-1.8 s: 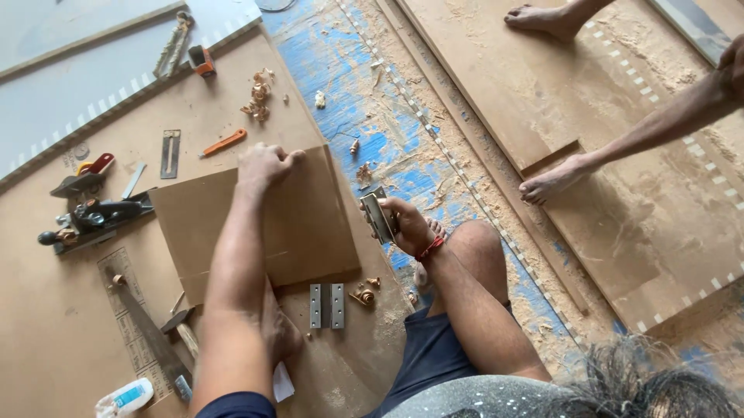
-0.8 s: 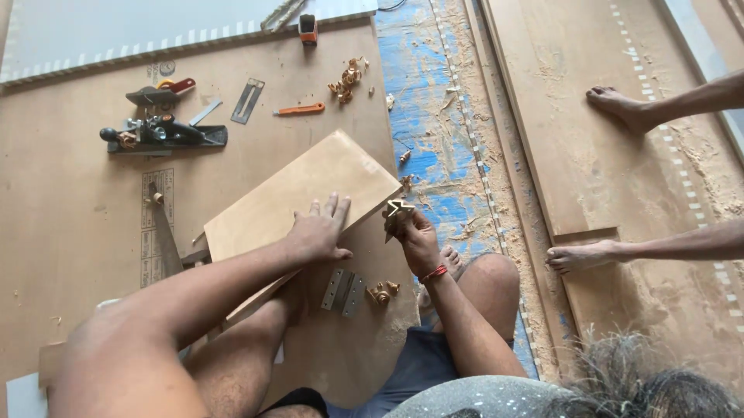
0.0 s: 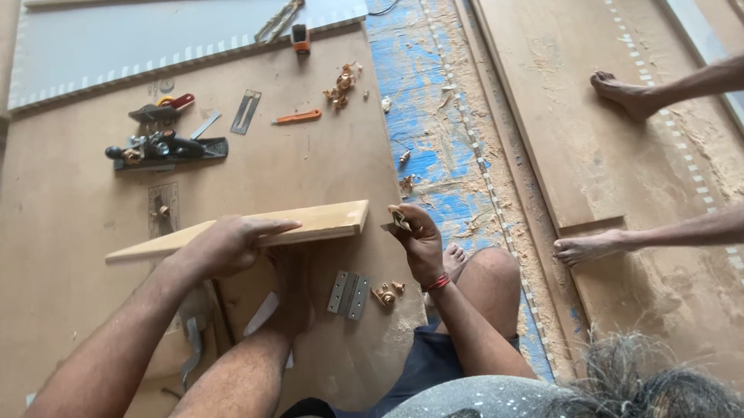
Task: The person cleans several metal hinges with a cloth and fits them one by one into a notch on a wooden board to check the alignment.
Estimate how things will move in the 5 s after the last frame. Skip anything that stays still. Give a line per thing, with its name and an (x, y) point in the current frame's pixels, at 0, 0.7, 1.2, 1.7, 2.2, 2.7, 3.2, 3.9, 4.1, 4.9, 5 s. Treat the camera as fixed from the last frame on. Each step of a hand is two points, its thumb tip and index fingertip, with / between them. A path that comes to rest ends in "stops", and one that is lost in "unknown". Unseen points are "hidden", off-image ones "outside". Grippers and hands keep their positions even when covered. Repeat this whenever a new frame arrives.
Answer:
plywood board: (244, 232) (244, 237) (256, 237) (271, 236) (256, 247) (247, 251) (244, 240) (245, 210) (240, 214) (235, 221) (234, 222)
brass cranked hinge: (399, 222) (386, 213) (386, 221) (384, 230) (380, 225) (375, 218) (381, 214) (378, 225) (376, 230) (377, 236) (378, 237)
left hand: (254, 247)/(300, 222) (280, 241)/(309, 213) (288, 253)/(313, 221) (294, 268)/(314, 238) (295, 271)/(314, 243) (291, 263)/(309, 236) (284, 245)/(307, 219) (302, 226)/(300, 196) (333, 231)/(334, 185) (359, 237)/(342, 228) (358, 237)/(342, 230)
right hand: (394, 227)/(400, 206) (376, 218)/(378, 197) (371, 225)/(371, 207) (373, 230)/(372, 215) (376, 228)/(378, 217) (369, 228)/(374, 213) (362, 218)/(364, 201) (360, 231)/(366, 218) (360, 235)/(363, 220) (361, 249)/(365, 229) (364, 250)/(365, 230)

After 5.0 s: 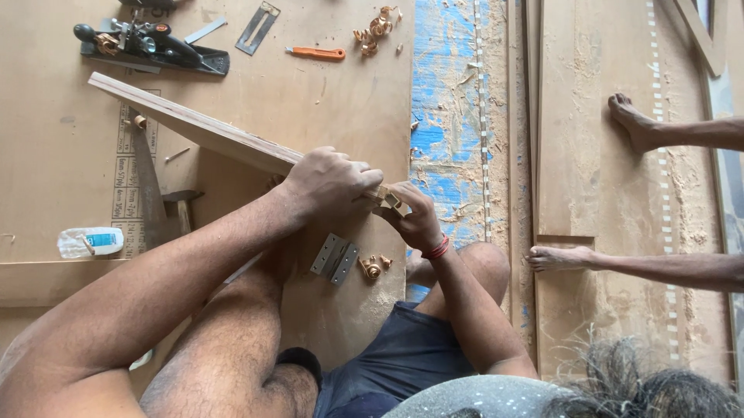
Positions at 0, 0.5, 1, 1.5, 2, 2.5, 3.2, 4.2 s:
right hand: (373, 211)/(380, 190) (378, 220)/(378, 193) (377, 211)/(380, 191) (376, 211)/(379, 191) (377, 213)/(379, 189) (382, 214)/(382, 191) (376, 205)/(379, 189) (387, 206)/(399, 193)

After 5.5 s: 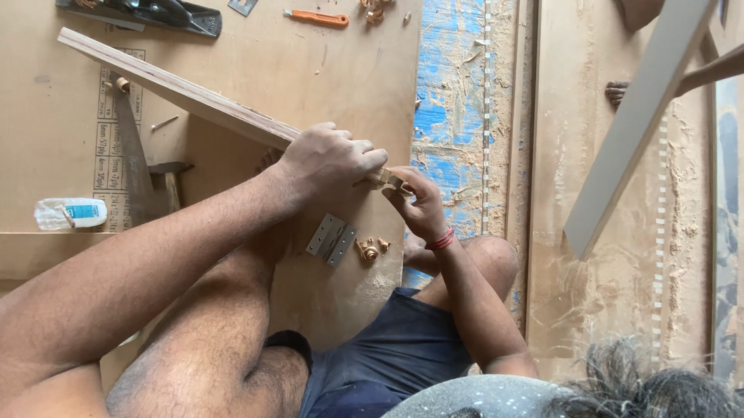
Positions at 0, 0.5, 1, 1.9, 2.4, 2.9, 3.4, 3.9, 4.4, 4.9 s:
plywood board: (223, 114) (225, 114) (219, 114) (211, 120) (212, 121) (208, 117) (214, 109) (215, 105) (217, 111) (216, 112)
right hand: (385, 190)/(385, 173) (383, 186)/(383, 172) (373, 195)/(379, 172) (372, 197)/(378, 178) (368, 197)/(373, 177) (369, 196)/(377, 176) (375, 187)/(379, 170) stops

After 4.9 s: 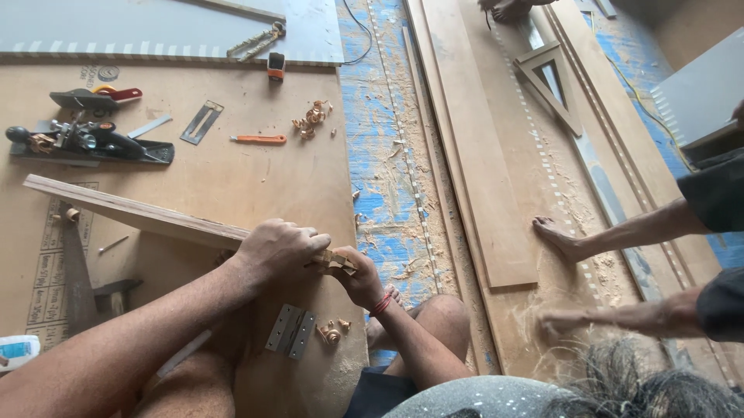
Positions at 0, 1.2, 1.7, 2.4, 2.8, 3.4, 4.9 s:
brass cranked hinge: (337, 260) (345, 258) (342, 259) (341, 260) (343, 262) (342, 262) (333, 276)
left hand: (323, 258)/(309, 249) (321, 265)/(320, 246) (314, 263)/(321, 244) (315, 267)/(318, 249) (314, 265)/(319, 249) (316, 266)/(318, 252) (315, 284)/(316, 261)

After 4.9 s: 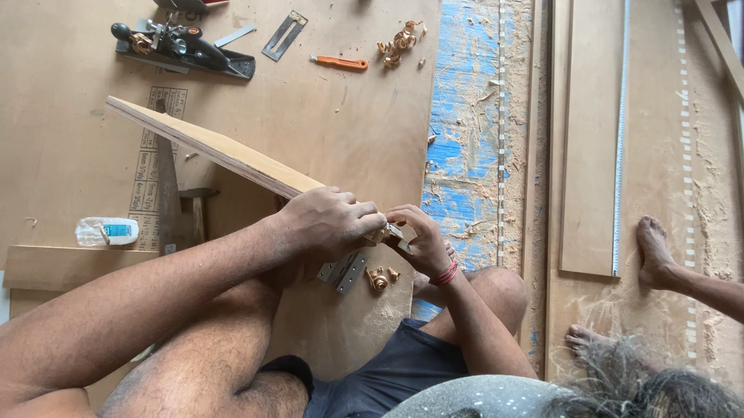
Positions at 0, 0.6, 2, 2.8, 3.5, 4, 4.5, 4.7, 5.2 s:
left hand: (372, 242)/(378, 218) (370, 233)/(368, 216) (376, 241)/(366, 221) (374, 239)/(366, 221) (375, 236)/(367, 220) (372, 236)/(364, 220) (373, 239)/(367, 219) (370, 233)/(366, 216) (360, 220)/(363, 213)
right hand: (381, 239)/(386, 219) (381, 235)/(384, 217) (392, 246)/(405, 236) (383, 237)/(393, 216) stops

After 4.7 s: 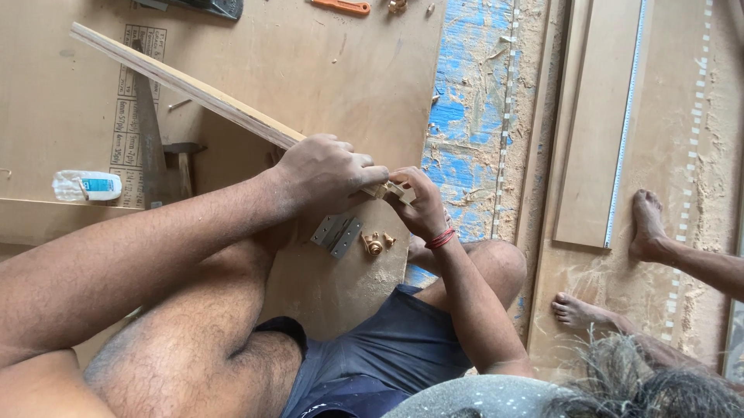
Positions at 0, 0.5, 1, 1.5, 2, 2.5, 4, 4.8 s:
plywood board: (227, 107) (224, 107) (226, 107) (247, 114) (258, 114) (252, 113) (228, 113) (225, 112)
left hand: (373, 195)/(369, 177) (362, 181)/(366, 173) (365, 185)/(368, 174) (368, 190)/(377, 180) (359, 191)/(379, 176) (364, 187)/(378, 177) (376, 196)/(375, 176) (376, 204)/(370, 181)

